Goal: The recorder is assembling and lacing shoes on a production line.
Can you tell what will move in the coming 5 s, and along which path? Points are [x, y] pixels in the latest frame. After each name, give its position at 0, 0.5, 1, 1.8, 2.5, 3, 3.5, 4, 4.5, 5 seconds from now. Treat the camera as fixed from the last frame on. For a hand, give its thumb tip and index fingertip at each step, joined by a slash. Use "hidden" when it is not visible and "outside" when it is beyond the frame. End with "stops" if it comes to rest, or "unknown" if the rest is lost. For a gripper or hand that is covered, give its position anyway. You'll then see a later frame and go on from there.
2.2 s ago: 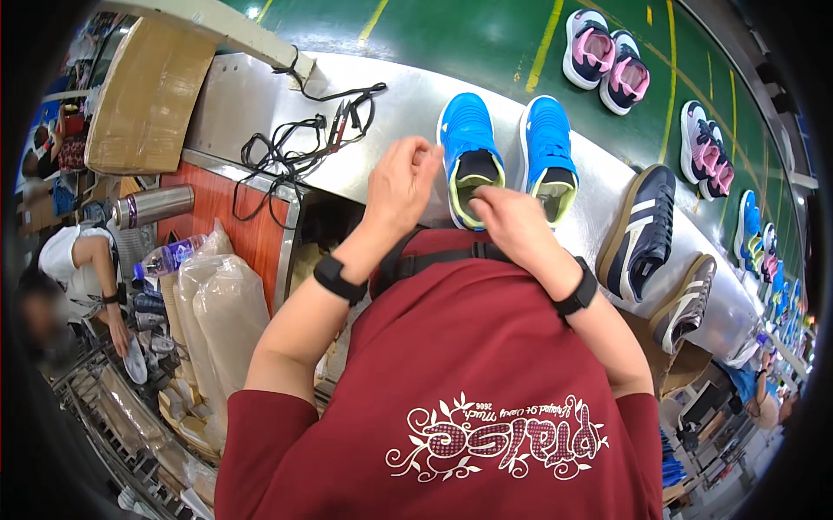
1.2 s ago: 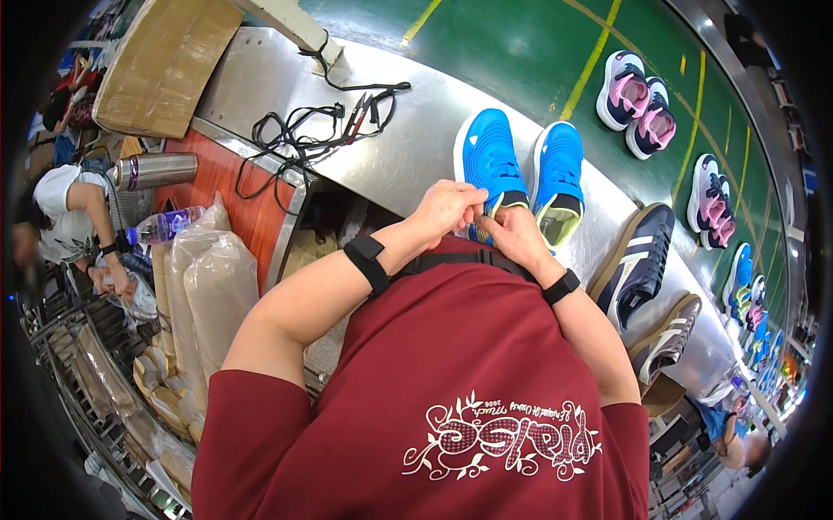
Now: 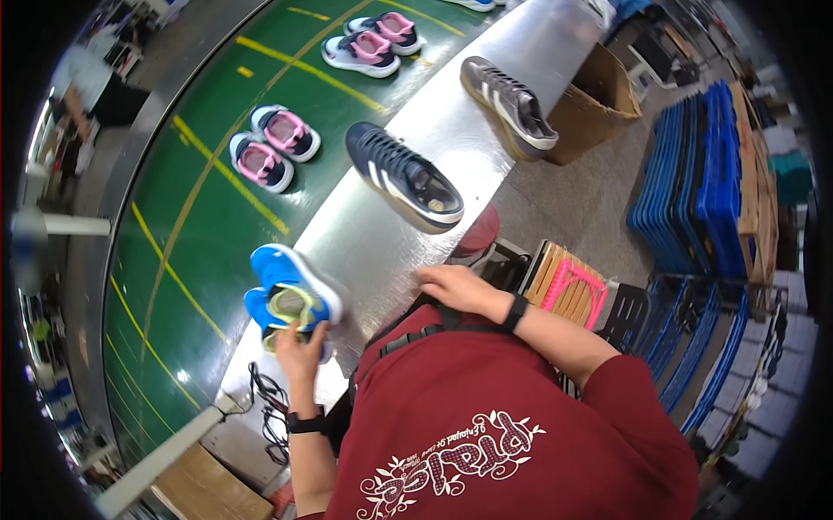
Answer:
blue child's sneaker: [269, 318] [228, 260] stops
blue child's sneaker: [295, 285] [233, 218] stops
left hand: [320, 325]/[297, 321] [344, 253]/[343, 237] [445, 220]/[445, 200] [434, 182]/[430, 174] [422, 167]/[417, 158] [466, 252]/[481, 233] [392, 287]/[383, 258] unknown
right hand: [426, 291]/[419, 274] [516, 299]/[515, 294] [525, 297]/[522, 295] [494, 375]/[492, 372] [484, 418]/[479, 413] [495, 416]/[495, 406] [501, 363]/[498, 357] [479, 324]/[477, 316] [446, 285]/[436, 275] [408, 274]/[395, 271]

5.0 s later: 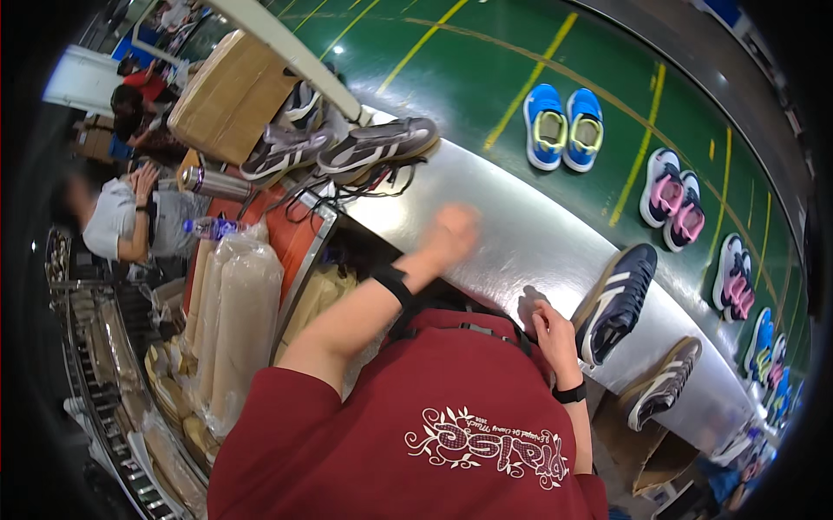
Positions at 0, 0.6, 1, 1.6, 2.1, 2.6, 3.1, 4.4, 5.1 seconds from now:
grey sneaker with white stripes: [377, 147] [403, 148] [497, 230] [498, 264] [504, 272] [504, 268] [482, 374] [506, 389] [508, 392]
grey flat shoelace: [368, 169] [430, 182] [474, 193] [474, 215] [468, 237] [435, 220] [431, 329] [515, 374] [519, 379]
left hand: [469, 233]/[471, 218] [386, 166]/[375, 162] [471, 263]/[461, 253] [487, 327]/[475, 322] [474, 273]/[463, 243] [482, 252]/[487, 219] [461, 378]/[462, 356] [504, 404]/[518, 393] [502, 402]/[518, 394]
right hand: [537, 317]/[538, 304] [501, 357]/[506, 349] [509, 397]/[513, 392] [618, 351]/[637, 340] [626, 338]/[643, 329] [633, 320]/[651, 311] [570, 376]/[580, 362] [513, 410]/[525, 387] [515, 413]/[525, 391]

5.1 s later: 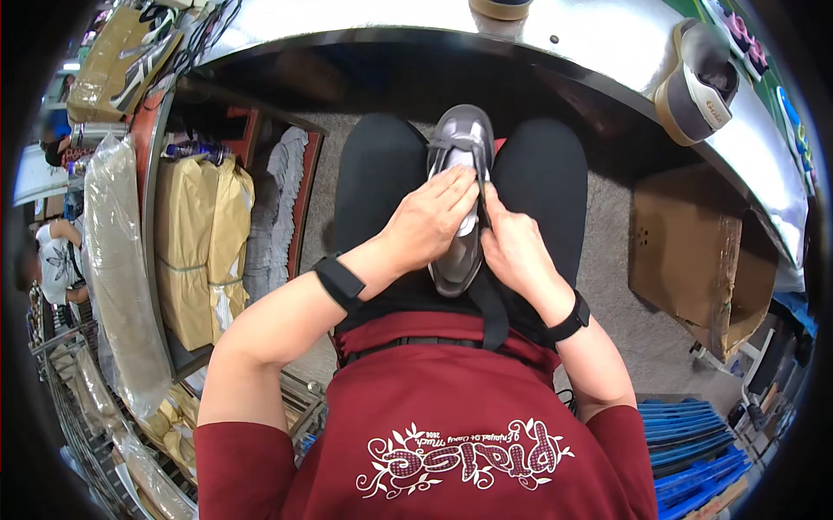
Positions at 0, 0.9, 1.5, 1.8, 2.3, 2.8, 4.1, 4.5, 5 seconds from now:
grey sneaker with white stripes: [459, 195] [495, 194] [492, 202] [484, 197] stops
grey flat shoelace: [456, 144] [504, 143] [496, 146] [487, 145] [497, 144] [390, 95] [572, 157] [464, 143] [482, 155]
left hand: [456, 215]/[475, 184] [537, 191]/[532, 176] [484, 215]/[516, 180] [498, 232]/[510, 195] [470, 142]/[481, 130] [275, 13]/outside [550, 212]/[568, 201] [147, 127]/[187, 121] [60, 230]/[78, 219]
right hand: [493, 232]/[490, 182] [491, 222]/[511, 186] [516, 224]/[531, 195] [520, 233]/[526, 202] [515, 233]/[524, 201] [512, 203]/[521, 181] unknown

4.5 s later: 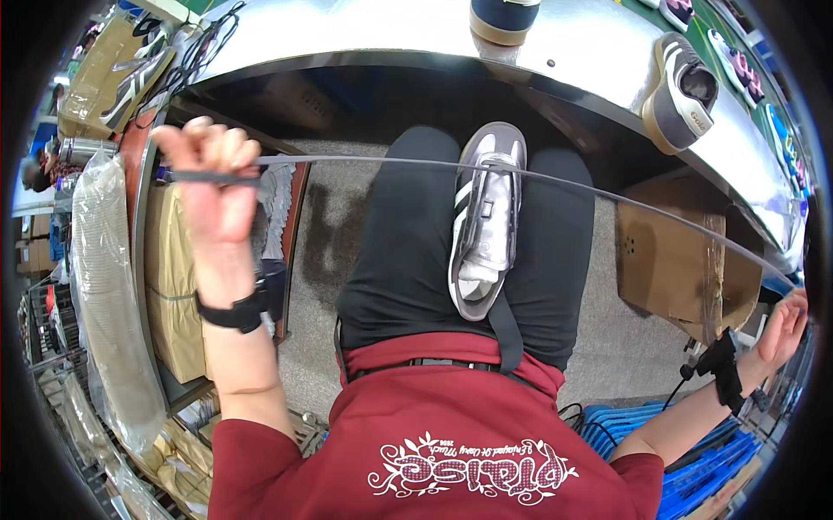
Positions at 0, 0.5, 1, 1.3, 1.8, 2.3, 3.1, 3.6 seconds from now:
grey sneaker with white stripes: [485, 218] [485, 218] [485, 218] [502, 222] [510, 223] [513, 228] [501, 222] [507, 222]
grey flat shoelace: [488, 166] [506, 177] [505, 177] [518, 180] [528, 183] [541, 184] [521, 187] [519, 179]
left hand: [152, 138]/[198, 134] [50, 245]/[69, 235] [438, 188]/[448, 185] [507, 211]/[517, 191] [521, 213]/[531, 194] [529, 212]/[537, 197] [484, 229]/[487, 220] [486, 180]/[489, 175]

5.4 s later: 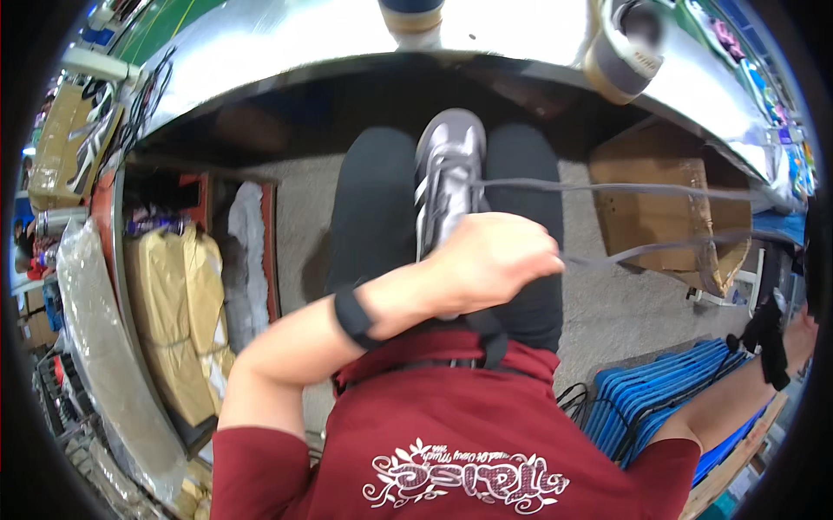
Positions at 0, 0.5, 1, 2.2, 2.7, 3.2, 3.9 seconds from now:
grey sneaker with white stripes: [450, 195] [450, 195] [452, 210] [453, 209] [448, 218] [460, 216] [451, 215]
grey flat shoelace: [501, 183] [452, 167] [461, 174] [465, 167] [476, 173] [463, 177] [459, 174]
left hand: [546, 277]/[542, 267] [92, 274]/[98, 276] [451, 207]/[457, 190] [426, 176]/[433, 169] [469, 169]/[469, 158] [424, 221]/[438, 208] [432, 188]/[433, 176]

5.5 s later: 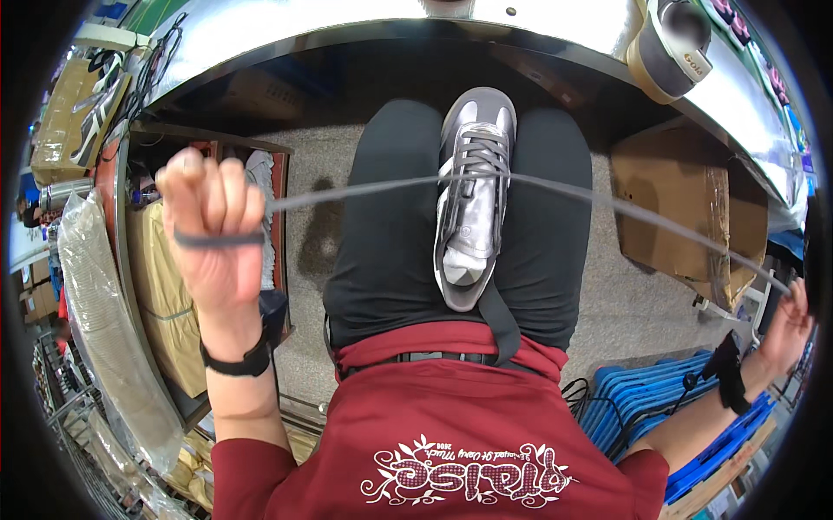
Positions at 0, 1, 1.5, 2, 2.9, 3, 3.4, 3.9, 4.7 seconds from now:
grey sneaker with white stripes: [474, 195] [476, 191] [471, 191] [471, 191] [466, 195] [465, 194] [464, 202] [460, 185] [456, 196]
left hand: [165, 195]/[202, 185] [482, 196]/[486, 180] [460, 240]/[464, 234] [443, 213]/[449, 201] [450, 181]/[453, 152] [452, 178]/[456, 149] [453, 170]/[439, 182] [528, 243]/[532, 221] [450, 235]/[456, 197]
right hand: [804, 305]/[805, 288] [514, 192]/[514, 183] [488, 246]/[486, 210] unknown

